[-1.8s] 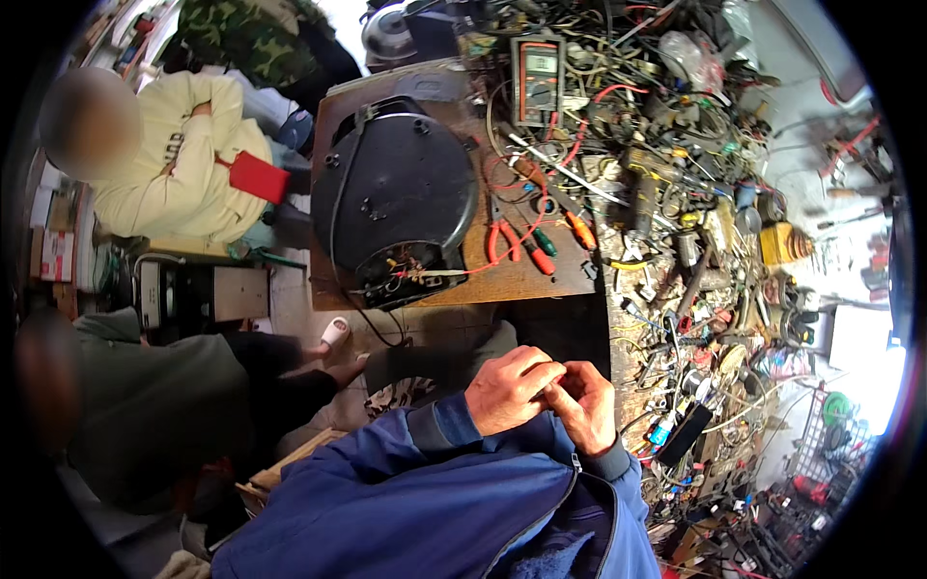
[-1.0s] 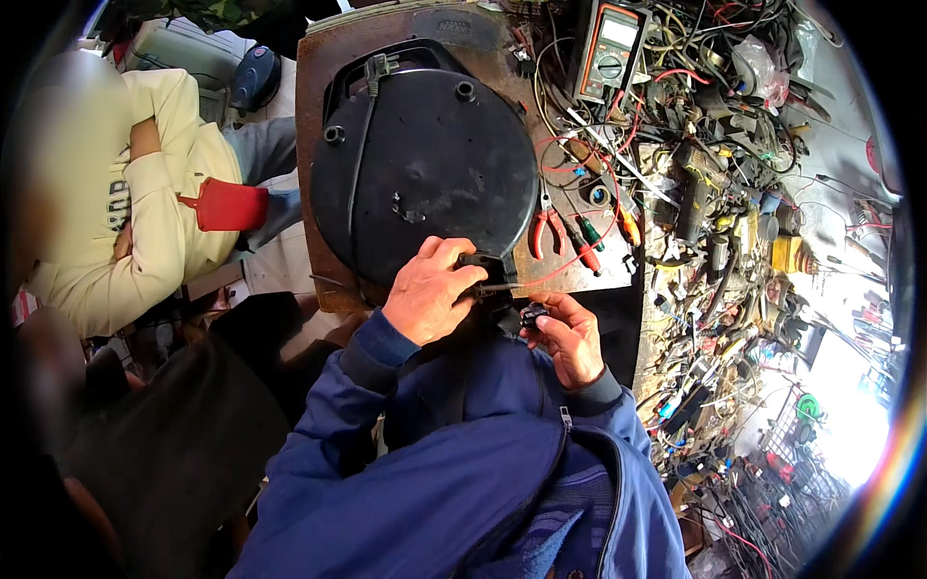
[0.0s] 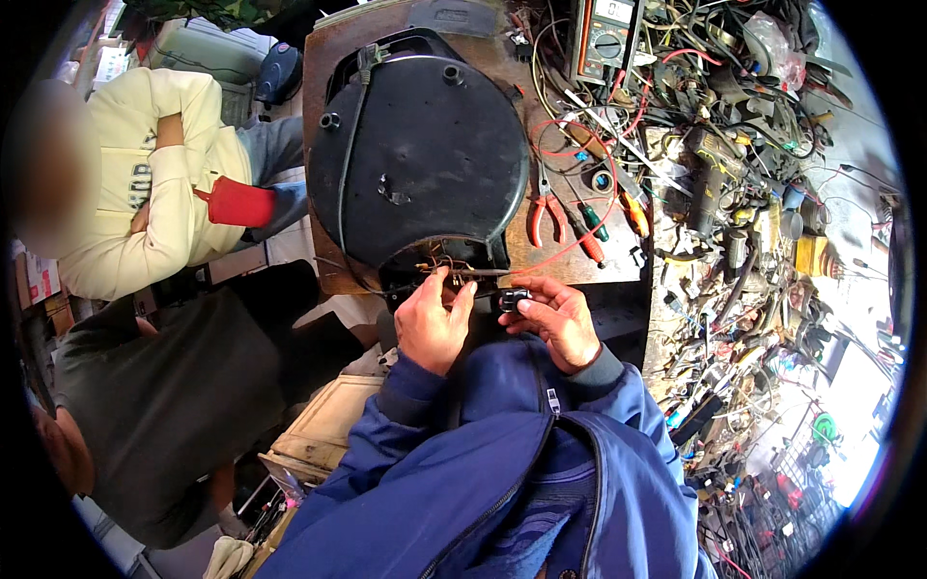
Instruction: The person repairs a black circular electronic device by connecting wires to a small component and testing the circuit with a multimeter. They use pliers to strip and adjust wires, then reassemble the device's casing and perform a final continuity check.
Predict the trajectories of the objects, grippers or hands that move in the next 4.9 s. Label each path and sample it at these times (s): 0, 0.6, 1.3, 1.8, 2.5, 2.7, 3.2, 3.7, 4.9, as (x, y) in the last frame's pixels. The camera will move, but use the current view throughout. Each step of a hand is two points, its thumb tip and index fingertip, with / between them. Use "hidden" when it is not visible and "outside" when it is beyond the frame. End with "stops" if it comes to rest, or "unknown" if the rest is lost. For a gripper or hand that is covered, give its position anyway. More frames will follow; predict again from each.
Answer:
black rocker switch with red button: (513, 300) (506, 297) (483, 301) (489, 290) (485, 289) (484, 291) (480, 300) (494, 289) (482, 301)
bunch of thin appliance wires: (440, 262) (430, 280) (437, 275) (446, 270) (445, 268) (445, 268) (444, 267) (444, 290) (443, 265)
left hand: (465, 285)/(449, 275) (425, 299)/(419, 290) (443, 304)/(444, 294) (458, 295)/(458, 281) (459, 294)/(461, 282) (460, 296)/(461, 284) (461, 299)/(465, 290) (443, 308)/(444, 278) (463, 304)/(463, 293)
right hand: (523, 305)/(514, 280) (515, 302)/(507, 276) (494, 306)/(483, 282) (505, 286)/(492, 272) (501, 285)/(486, 273) (497, 288)/(484, 276) (490, 302)/(483, 283) (505, 286)/(495, 275) (489, 305)/(489, 280)

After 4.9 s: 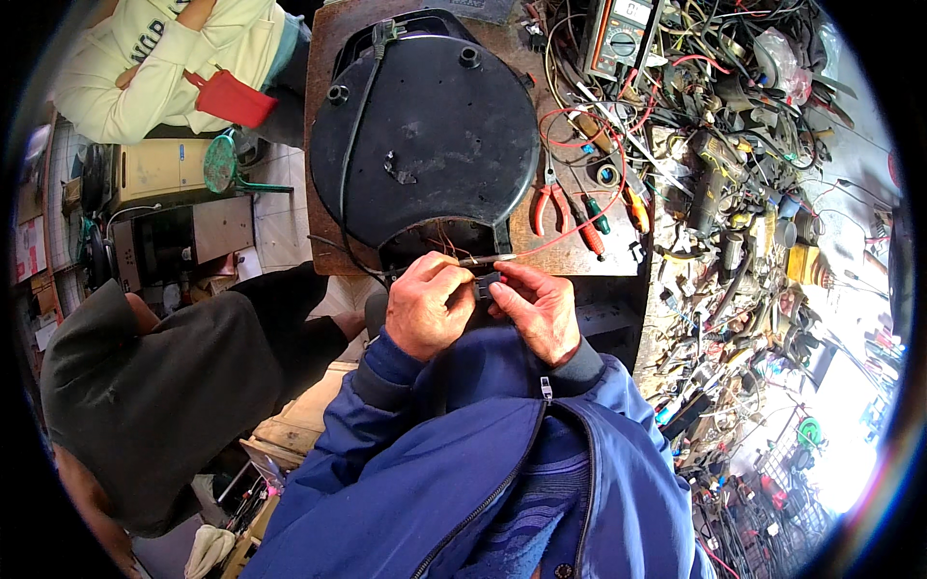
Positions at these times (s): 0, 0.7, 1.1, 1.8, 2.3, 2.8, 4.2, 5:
black rocker switch with red button: (485, 287) (485, 284) (495, 282) (492, 278) (491, 280) (491, 276) (496, 251) (495, 248)
bunch of thin appliance wires: (448, 248) (452, 247) (462, 256) (461, 262) (465, 263) (471, 265) (466, 245) (470, 244)
left hand: (466, 288)/(468, 277) (468, 286)/(468, 264) (461, 262)/(467, 240) (445, 253)/(467, 236) (457, 256)/(466, 244) (462, 269)/(464, 257) (451, 248)/(452, 237) (464, 256)/(464, 246)
right hand: (494, 291)/(493, 266) (487, 296)/(487, 274) (494, 297)/(496, 266) (492, 295)/(494, 266) (490, 296)/(495, 271) (492, 293)/(499, 268) (506, 253)/(502, 249) (509, 256)/(496, 245)

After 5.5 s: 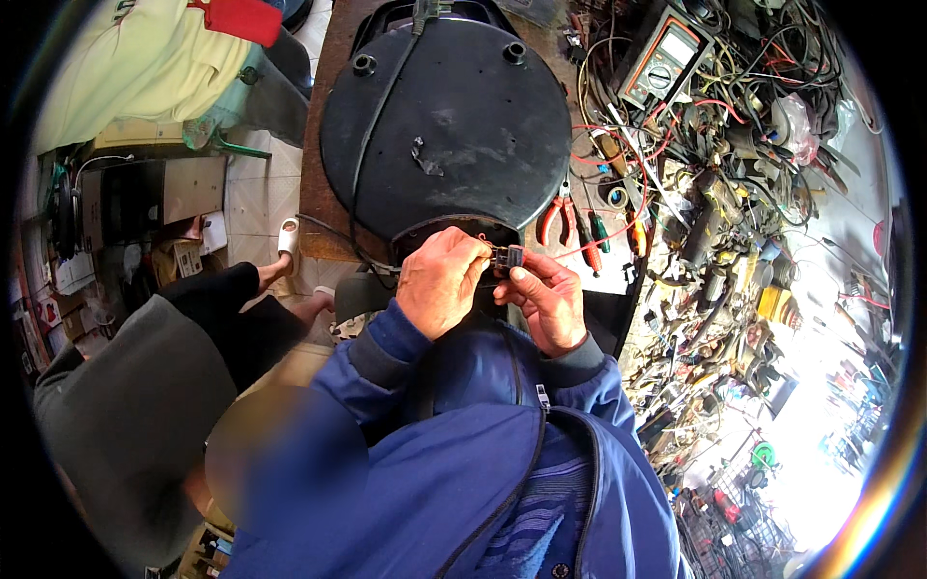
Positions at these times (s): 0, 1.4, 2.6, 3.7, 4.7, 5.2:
left hand: (482, 260)/(481, 252) (461, 263)/(465, 246) (475, 254)/(482, 243) (500, 273)/(519, 246) (485, 264)/(504, 222) (433, 251)/(438, 236)
right hand: (518, 272)/(508, 250) (510, 269)/(502, 249) (501, 267)/(506, 239) (514, 279)/(525, 247) (507, 277)/(523, 238) (513, 278)/(523, 247)

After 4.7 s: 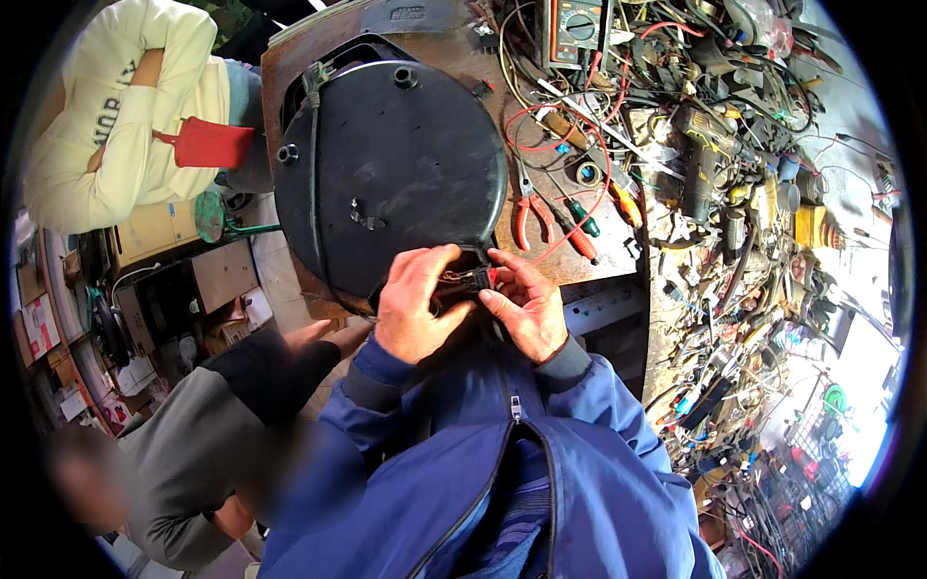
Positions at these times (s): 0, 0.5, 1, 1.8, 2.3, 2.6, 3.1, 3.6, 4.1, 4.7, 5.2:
multimeter probe with red lead: (463, 288) (463, 288) (463, 288) (463, 288) (463, 288) (463, 288) (463, 288) (463, 288) (463, 288) (490, 271) (618, 236)
bunch of thin appliance wires: (453, 278) (441, 274) (463, 270) (465, 274) (468, 271) (474, 277) hidden hidden hidden hidden hidden
left hand: (454, 292)/(452, 250) (402, 294)/(399, 280) (448, 287)/(442, 263) (457, 290)/(456, 254) (465, 290)/(466, 250) (471, 295)/(473, 258) (476, 293)/(471, 270) stops
right hand: (482, 298)/(490, 253) (489, 297)/(492, 262) (490, 297)/(497, 262) (492, 298)/(494, 260) (500, 292)/(500, 253) (500, 291)/(504, 256) (500, 292)/(499, 261) (499, 302)/(508, 269) (496, 306)/(500, 290) (522, 269)/(510, 273) (558, 264)/(562, 254)

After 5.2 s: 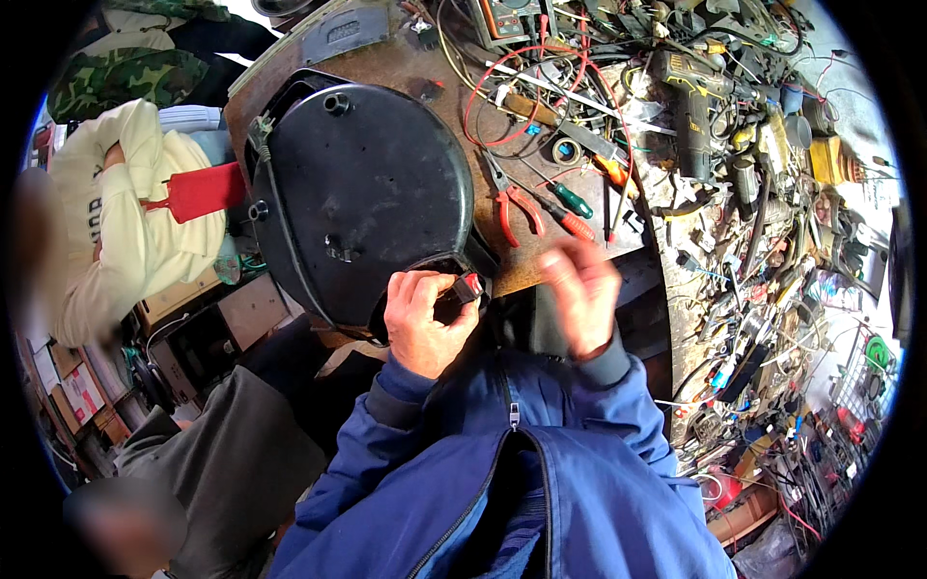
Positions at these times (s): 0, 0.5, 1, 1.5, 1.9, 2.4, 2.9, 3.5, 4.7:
multimeter probe with red lead: (617, 211) (617, 211) (617, 211) (617, 211) (617, 211) (617, 211) (617, 211) (617, 211) (535, 249)
power plug with black cord: (261, 129) (261, 129) (261, 129) (261, 129) (261, 129) (261, 129) (261, 129) (218, 150) (353, 400)
left hand: (463, 299)/(449, 285) (462, 303)/(451, 281) (469, 299)/(459, 279) (443, 311)/(427, 275) (384, 306)/(371, 277) (320, 344)/(302, 322) (271, 247)/(242, 245) (229, 162)/(224, 142) (391, 389)/(370, 385)
right hand: (542, 261)/(548, 247) (471, 301)/(480, 278) (476, 290)/(484, 267) (477, 289)/(484, 263) (482, 287)/(485, 263) (496, 292)/(503, 277) (518, 309)/(519, 300) (594, 318)/(597, 308) (559, 272)/(547, 252)

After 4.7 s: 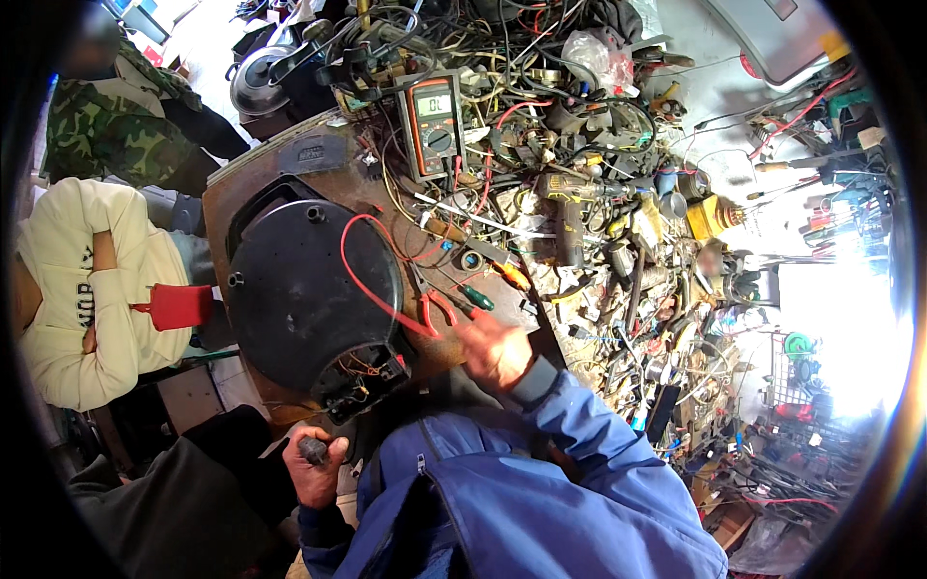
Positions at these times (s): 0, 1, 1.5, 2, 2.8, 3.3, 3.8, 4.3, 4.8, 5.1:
multimeter probe with red lead: (452, 336) (472, 302) (472, 302) (472, 302) (472, 302) (477, 278) (384, 411) (385, 415) (377, 418) (382, 425)
multimeter probe with dark lead: hidden hidden hidden (506, 315) (478, 282) (495, 263) (363, 403) (385, 405) (377, 410) (383, 417)
power plug with black cord: (313, 450) (303, 457) (307, 454) (314, 415) (303, 460) (299, 461) (322, 443) (338, 436) (331, 444) (334, 451)
left hand: (344, 443)/(326, 441) (329, 445)/(314, 448) (334, 441)/(320, 443) (336, 422)/(315, 396) (322, 464)/(307, 443) (316, 466)/(304, 436) (337, 448)/(320, 417) (355, 440)/(340, 417) (346, 445)/(334, 428) (347, 454)/(336, 433)
right hand: (469, 346)/(459, 331) (507, 212)/(512, 209) (568, 170)/(569, 167) (503, 262)/(497, 287) (458, 281)/(461, 272) (474, 264)/(478, 266) (373, 395)/(356, 394) (370, 406)/(365, 414) (364, 410)/(358, 419) (367, 417)/(357, 424)

